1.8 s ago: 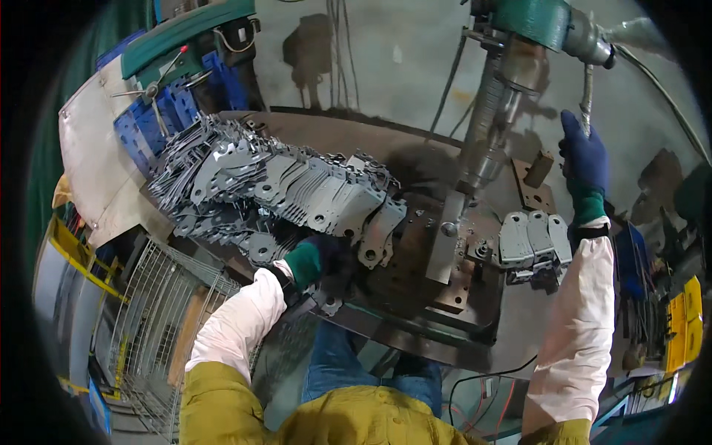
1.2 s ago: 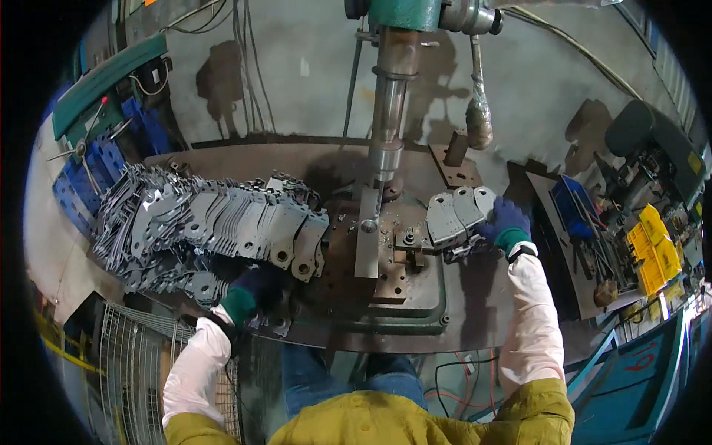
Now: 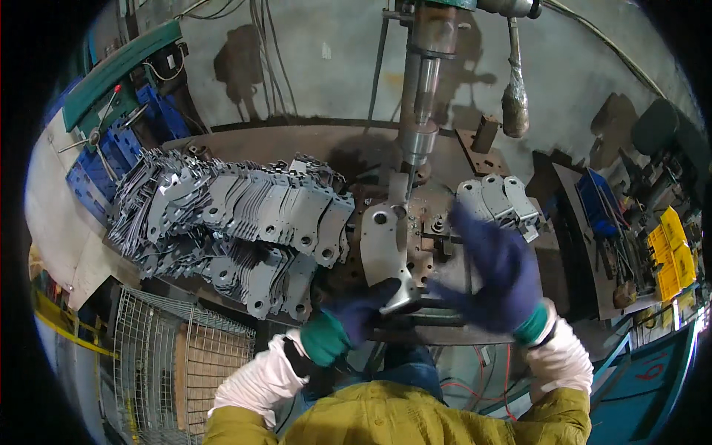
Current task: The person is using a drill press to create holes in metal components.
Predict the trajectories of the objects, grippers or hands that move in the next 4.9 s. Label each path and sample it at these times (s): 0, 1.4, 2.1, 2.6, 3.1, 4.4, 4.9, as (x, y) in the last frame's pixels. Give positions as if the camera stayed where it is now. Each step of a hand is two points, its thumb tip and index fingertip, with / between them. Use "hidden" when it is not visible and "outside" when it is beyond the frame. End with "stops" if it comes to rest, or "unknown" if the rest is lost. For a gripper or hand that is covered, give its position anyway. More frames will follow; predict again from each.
drill press feed lever with wrapped grip: (515, 82) (514, 68) (513, 61) (514, 58) (514, 59) (514, 65) (522, 78)
left hand: (393, 284)/(405, 274) (383, 274)/(386, 255) (381, 296)/(380, 266) (386, 267)/(390, 265) (378, 294)/(382, 266) (387, 277)/(381, 261) (361, 269)/(368, 244)
right hand: (443, 280)/(469, 203) (494, 68)/(499, 69) (496, 51)/(501, 61) (492, 52)/(501, 56) (501, 45)/(504, 59) (495, 53)/(505, 69) (502, 71)/(502, 98)

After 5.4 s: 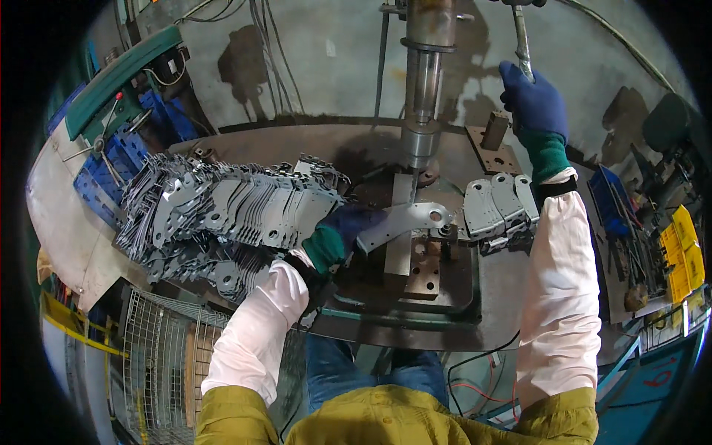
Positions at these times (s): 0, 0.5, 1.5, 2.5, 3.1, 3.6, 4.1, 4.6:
curved gray metal plate with holes: (398, 220) (394, 217) (394, 218) (396, 222) (397, 221) (395, 220) (389, 210) (389, 202)
drill press feed lever with wrapped grip: (526, 71) (525, 68) (521, 60) (523, 59) (524, 60) (519, 54) (523, 72) (531, 76)
left hand: (372, 228)/(384, 216) (360, 227)/(375, 213) (359, 232)/(375, 215) (356, 236)/(375, 215) (360, 233)/(376, 216) (366, 229)/(374, 215) (366, 212)/(369, 211) (371, 203)/(369, 203)
right hand: (503, 66)/(510, 87) (504, 62)/(512, 78) (501, 51)/(511, 64) (508, 42)/(514, 59) (506, 43)/(516, 57) (495, 45)/(510, 55) (497, 65)/(505, 86) (504, 72)/(514, 92)

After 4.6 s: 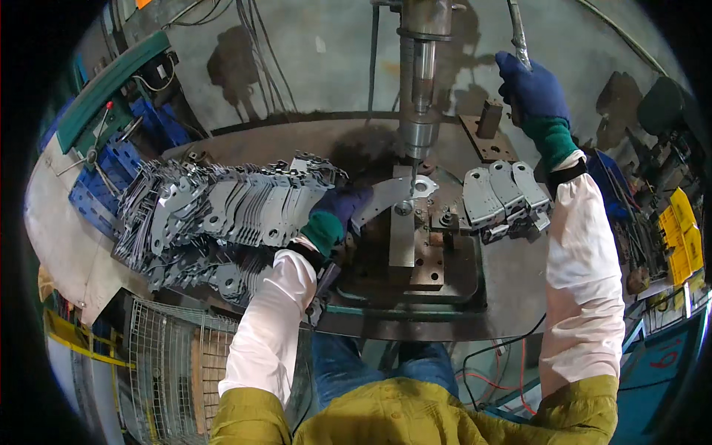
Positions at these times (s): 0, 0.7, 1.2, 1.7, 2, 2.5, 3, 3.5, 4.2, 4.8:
curved gray metal plate with holes: (386, 195) (385, 196) (386, 197) (381, 196) (383, 197) (381, 197) (384, 197) (383, 196) (357, 188) (402, 224)
drill press feed lever with wrapped grip: (524, 61) (514, 46) (518, 46) (514, 44) (516, 45) (515, 44) (516, 44) (511, 45) (520, 73) (520, 65)
left hand: (368, 197)/(366, 197) (361, 204)/(363, 197) (361, 210)/(361, 199) (358, 213)/(357, 200) (362, 211)/(361, 199) (360, 213)/(357, 200) (365, 215)/(361, 199) (362, 194)/(362, 196) (350, 201)/(350, 193) (408, 267)/(404, 251)
right hand: (496, 59)/(507, 78) (493, 35)/(503, 49) (499, 32)/(505, 46) (494, 28)/(500, 44) (496, 29)/(502, 44) (496, 27)/(502, 42) (498, 27)/(505, 42) (492, 34)/(502, 46) (528, 135)/(514, 131) (415, 277)/(420, 227)

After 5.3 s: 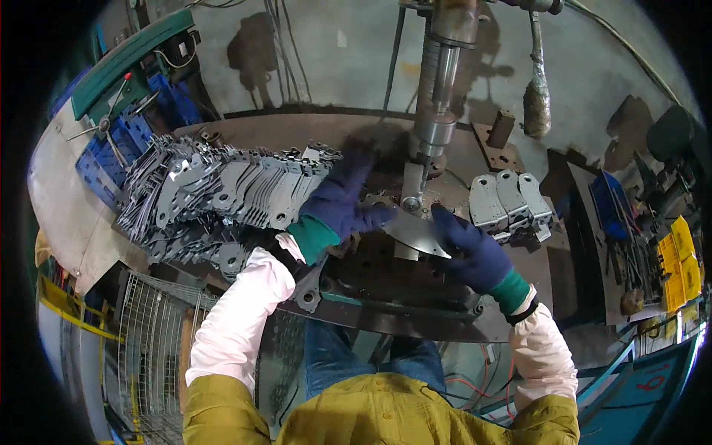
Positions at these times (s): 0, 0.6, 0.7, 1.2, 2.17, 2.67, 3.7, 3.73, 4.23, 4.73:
curved gray metal plate with holes: (412, 231) (402, 210) (399, 208) (402, 203) (404, 207) (406, 208) (404, 208) (403, 208) (403, 207) (383, 202)
drill press feed lever with wrapped grip: (537, 80) (537, 80) (537, 80) (534, 70) (537, 58) (540, 58) (537, 57) (535, 57) (533, 59) (536, 74)
left hand: (383, 212)/(376, 162) (369, 210)/(370, 196) (369, 205)/(372, 191) (371, 203)/(377, 192) (378, 211)/(379, 200) (377, 215)/(379, 200) (376, 212)/(380, 199) (376, 213)/(379, 199) (378, 216)/(382, 196) (364, 204)/(367, 190)
right hand: (439, 263)/(438, 212) (541, 152)/(561, 119) (542, 116)/(560, 85) (512, 63)/(512, 75) (517, 49)/(524, 56) (520, 46)/(526, 53) (522, 50)/(525, 54) (521, 49)/(524, 53) (515, 50)/(522, 59) (514, 69)/(517, 87)

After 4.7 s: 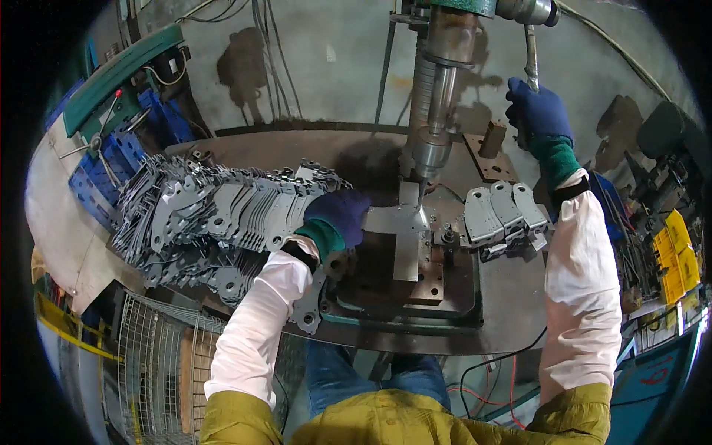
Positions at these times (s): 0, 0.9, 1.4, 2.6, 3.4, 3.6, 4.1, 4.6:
curved gray metal plate with holes: (382, 220) (385, 224) (387, 226) (385, 227) (386, 227) (384, 226) (386, 216) (387, 206)
drill press feed lever with wrapped grip: (533, 87) (532, 77) (535, 74) (535, 69) (534, 69) (530, 71) (535, 86) (534, 86)
right hand: (511, 83)/(513, 101) (514, 77)/(520, 78) (513, 73)/(518, 67) (519, 76)/(514, 59) (514, 70)/(518, 60) (512, 58)/(517, 71) (512, 81)/(517, 98) (515, 75)/(520, 93)

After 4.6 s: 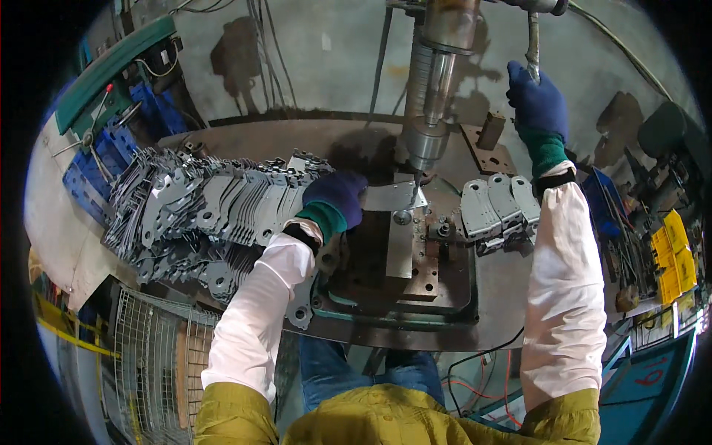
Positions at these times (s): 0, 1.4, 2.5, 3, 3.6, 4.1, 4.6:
drill press feed lever with wrapped grip: (534, 76) (534, 62) (532, 58) (532, 61) (527, 63) (536, 75) (534, 68)
left hand: (356, 209)/(357, 188) (353, 208)/(359, 190) (353, 206)/(358, 188) (355, 210)/(360, 188) (355, 205)/(360, 188) (354, 197)/(359, 182) (350, 192)/(359, 180)
right hand: (514, 64)/(519, 83) (511, 49)/(522, 64) (514, 44)/(521, 58) (511, 48)/(523, 63) (515, 70)/(511, 52) (512, 67)/(517, 89) (509, 61)/(512, 85)

